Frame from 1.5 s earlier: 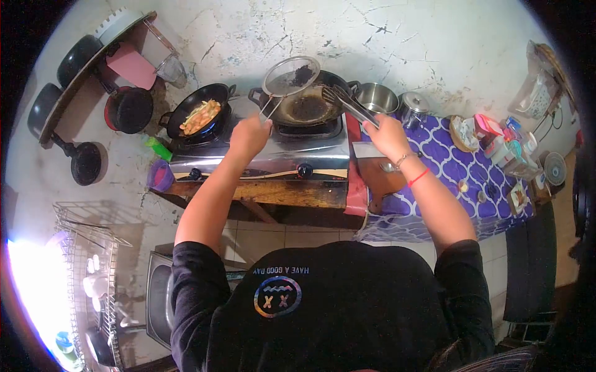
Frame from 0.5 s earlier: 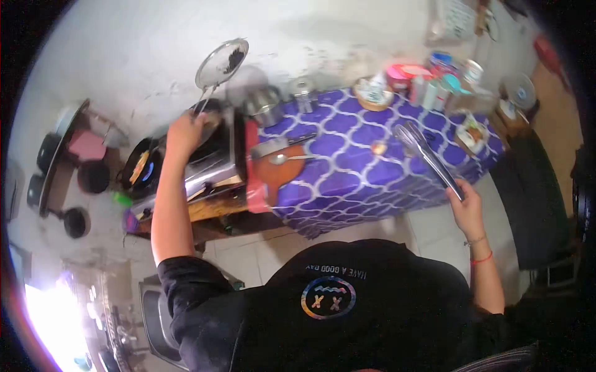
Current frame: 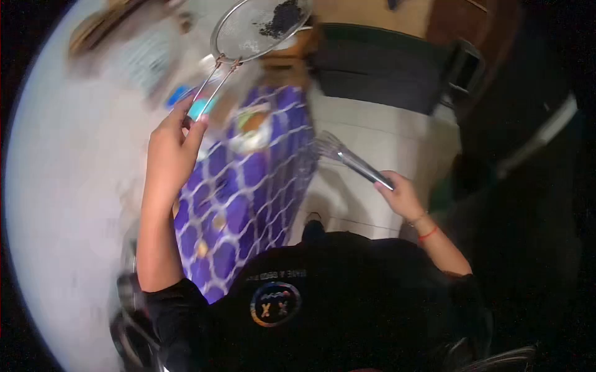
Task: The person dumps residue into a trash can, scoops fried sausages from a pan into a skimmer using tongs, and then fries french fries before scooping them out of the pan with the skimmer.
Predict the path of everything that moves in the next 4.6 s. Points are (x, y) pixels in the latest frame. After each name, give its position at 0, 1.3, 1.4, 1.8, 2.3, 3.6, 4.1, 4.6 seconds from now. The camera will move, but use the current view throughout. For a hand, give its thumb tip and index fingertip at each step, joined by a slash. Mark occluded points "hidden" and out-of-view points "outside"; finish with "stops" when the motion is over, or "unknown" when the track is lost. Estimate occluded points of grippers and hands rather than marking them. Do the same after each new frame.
metal mesh skimmer: (253, 32) (441, 192) (446, 194) (432, 201) (445, 192) (418, 167) (348, 349) outside
slotted metal tongs: (354, 161) (408, 186) (397, 193) (388, 193) (391, 190) (368, 205) (266, 310) outside
left hand: (203, 122)/(192, 108) (433, 178)/(433, 178) (447, 183)/(450, 184) (431, 184)/(432, 185) (447, 173)/(447, 176) (405, 133)/(407, 133) (369, 276)/(366, 290) outside
right hand: (378, 186)/(380, 176) (393, 186)/(393, 190) (381, 191)/(380, 195) (373, 185)/(371, 189) (374, 180)/(372, 187) (340, 200)/(339, 200) (260, 285)/(267, 284) (169, 363)/(172, 363)

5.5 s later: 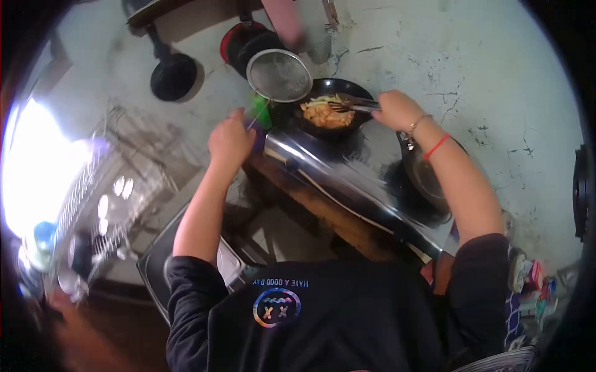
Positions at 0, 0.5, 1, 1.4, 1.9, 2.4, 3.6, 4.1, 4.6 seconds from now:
metal mesh skimmer: (277, 78) (276, 71) (274, 84) (309, 91) (295, 79) (293, 75) (301, 86) stops
slotted metal tongs: (354, 103) (326, 102) (336, 94) (333, 90) (357, 105) (339, 105) (343, 81) (336, 83) (326, 84)
fried sausage pieces: (327, 115) (327, 115) (327, 115) (327, 115) (304, 87) (302, 83) (311, 94) (314, 95) (310, 97)
left hand: (246, 130)/(240, 113) (240, 116)/(241, 101) (244, 118)/(245, 105) (271, 118)/(272, 110) (261, 110)/(262, 100) (258, 108)/(260, 97) (266, 114)/(266, 108) (265, 118)/(266, 108) (266, 119)/(266, 109)
right hand: (380, 113)/(387, 112) (345, 106)/(353, 105) (354, 102)/(365, 109) (350, 92)/(366, 100) (377, 109)/(387, 106) (360, 108)/(365, 102) (361, 84)/(375, 88) (351, 85)/(365, 84) (344, 88)/(357, 88)

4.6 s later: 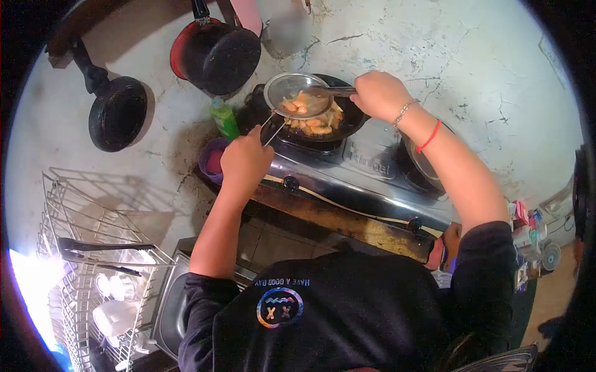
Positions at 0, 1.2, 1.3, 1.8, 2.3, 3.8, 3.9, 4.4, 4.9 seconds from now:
metal mesh skimmer: (296, 98) (282, 87) (281, 87) (282, 95) (299, 96) (287, 97) (284, 97) (283, 98) (288, 104)
slotted metal tongs: (332, 91) (339, 100) (340, 102) (355, 77) (354, 70) (359, 83) (356, 101) (347, 110) (343, 81)
fried sausage pieces: (295, 104) (282, 93) (281, 93) (282, 101) (299, 101) (290, 101) (287, 102) (285, 103) (291, 109)
left hand: (262, 150)/(254, 135) (246, 141)/(238, 123) (245, 142)/(237, 124) (252, 144)/(245, 127) (264, 146)/(256, 129) (260, 145)/(252, 131) (258, 146)/(250, 133) (254, 148)/(248, 144) (261, 150)/(255, 138)
right hand: (357, 96)/(371, 94) (355, 100)/(364, 101) (356, 100)/(365, 102) (378, 82)/(394, 91) (380, 77)/(399, 86) (379, 91)/(396, 97) (378, 101)/(394, 104) (363, 114)/(376, 114) (371, 88)/(388, 96)

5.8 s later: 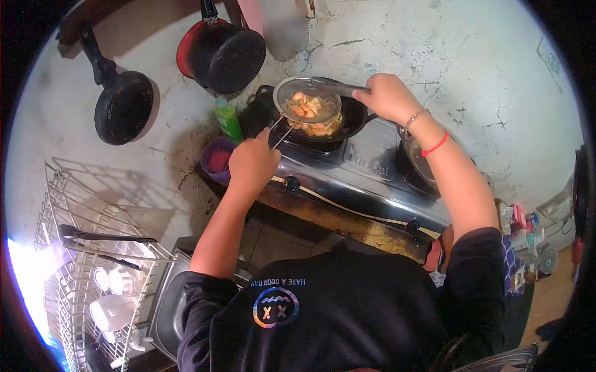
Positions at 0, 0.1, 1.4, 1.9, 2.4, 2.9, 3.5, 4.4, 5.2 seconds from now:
metal mesh skimmer: (304, 102) (306, 102) (282, 96) (283, 96) (285, 96) (285, 96) (285, 95) (304, 100) (285, 94)
slotted metal tongs: (337, 88) (333, 91) (359, 113) (344, 112) (357, 104) (346, 79) (346, 106) (338, 82) (349, 119)
fried sausage pieces: (304, 105) (303, 106) (284, 100) (285, 100) (287, 99) (287, 98) (288, 97) (305, 102) (286, 95)
left hand: (270, 153)/(263, 137) (270, 153)/(263, 137) (251, 149)/(242, 133) unknown
right hand: (360, 93)/(378, 99) (357, 93)/(375, 100) (383, 108)/(387, 105) (372, 105)/(373, 101) (384, 102)/(388, 100) (371, 89)/(376, 82) (368, 106)/(371, 101) (363, 87)/(369, 80) (371, 115)/(382, 117)

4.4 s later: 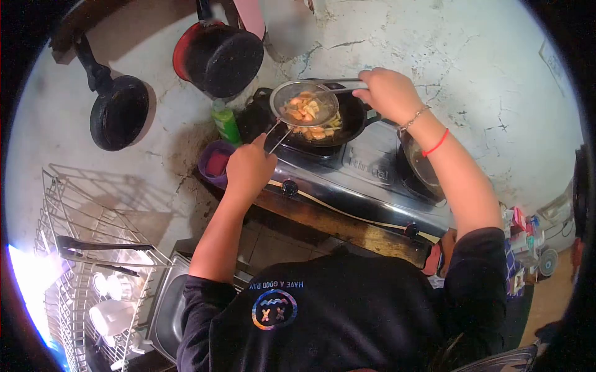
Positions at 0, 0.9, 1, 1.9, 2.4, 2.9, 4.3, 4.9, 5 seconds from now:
metal mesh skimmer: (302, 105) (282, 99) (280, 98) (281, 95) (278, 95) (282, 101) stops
slotted metal tongs: (337, 86) (348, 123) (351, 122) (350, 105) (335, 106) (352, 80) (340, 124) (346, 119) (357, 108)
fried sausage pieces: (303, 107) (284, 100) (283, 100) (283, 98) (280, 96) (284, 103) (285, 99) (284, 100) (282, 102)
left hand: (267, 158)/(260, 143) (249, 154)/(242, 138) (248, 152)/(241, 136) (251, 149)/(243, 134) (247, 152)/(239, 135) (252, 154)/(245, 140) stops
right hand: (363, 91)/(369, 84) (371, 120)/(382, 121) (373, 119)/(386, 121) (373, 109)/(386, 111) (352, 108)/(356, 102) (382, 86)/(389, 84) (362, 120)/(379, 125) (372, 117)/(388, 126) (382, 109)/(398, 120)

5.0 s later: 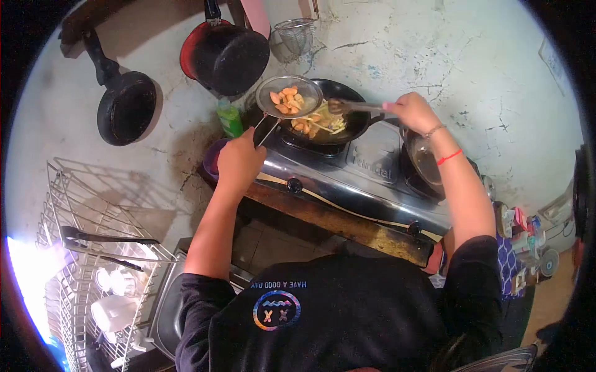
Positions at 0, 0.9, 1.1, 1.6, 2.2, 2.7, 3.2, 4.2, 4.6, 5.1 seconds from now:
metal mesh skimmer: (287, 99) (287, 96) (286, 97) (284, 97) (305, 104) (290, 91) (291, 90) (294, 85) (291, 91) (304, 101)
slotted metal tongs: (360, 107) (352, 117) (343, 117) (349, 104) (352, 88) (358, 111) (341, 117) (332, 131) (345, 130) (351, 95)
fried sausage pieces: (287, 100) (290, 98) (288, 99) (288, 99) (307, 105) (292, 90) (293, 89) (296, 86) (293, 91) (306, 101)
left hand: (256, 150)/(250, 135) (257, 150)/(249, 135) (254, 151)/(247, 135) (252, 151)/(245, 136) (268, 150)/(263, 136) (256, 136)/(253, 125) (257, 135)/(254, 125) (258, 134)/(255, 121) (257, 137)/(253, 127) (271, 147)/(265, 135)
right hand: (385, 107)/(401, 119) (373, 119)/(385, 119) (367, 118)/(376, 114) (373, 104)/(381, 104) (376, 86)/(385, 85) (382, 114)/(392, 117) (363, 113)/(378, 123) (349, 139)/(366, 147) (372, 134)/(383, 147) (376, 99)/(388, 115)

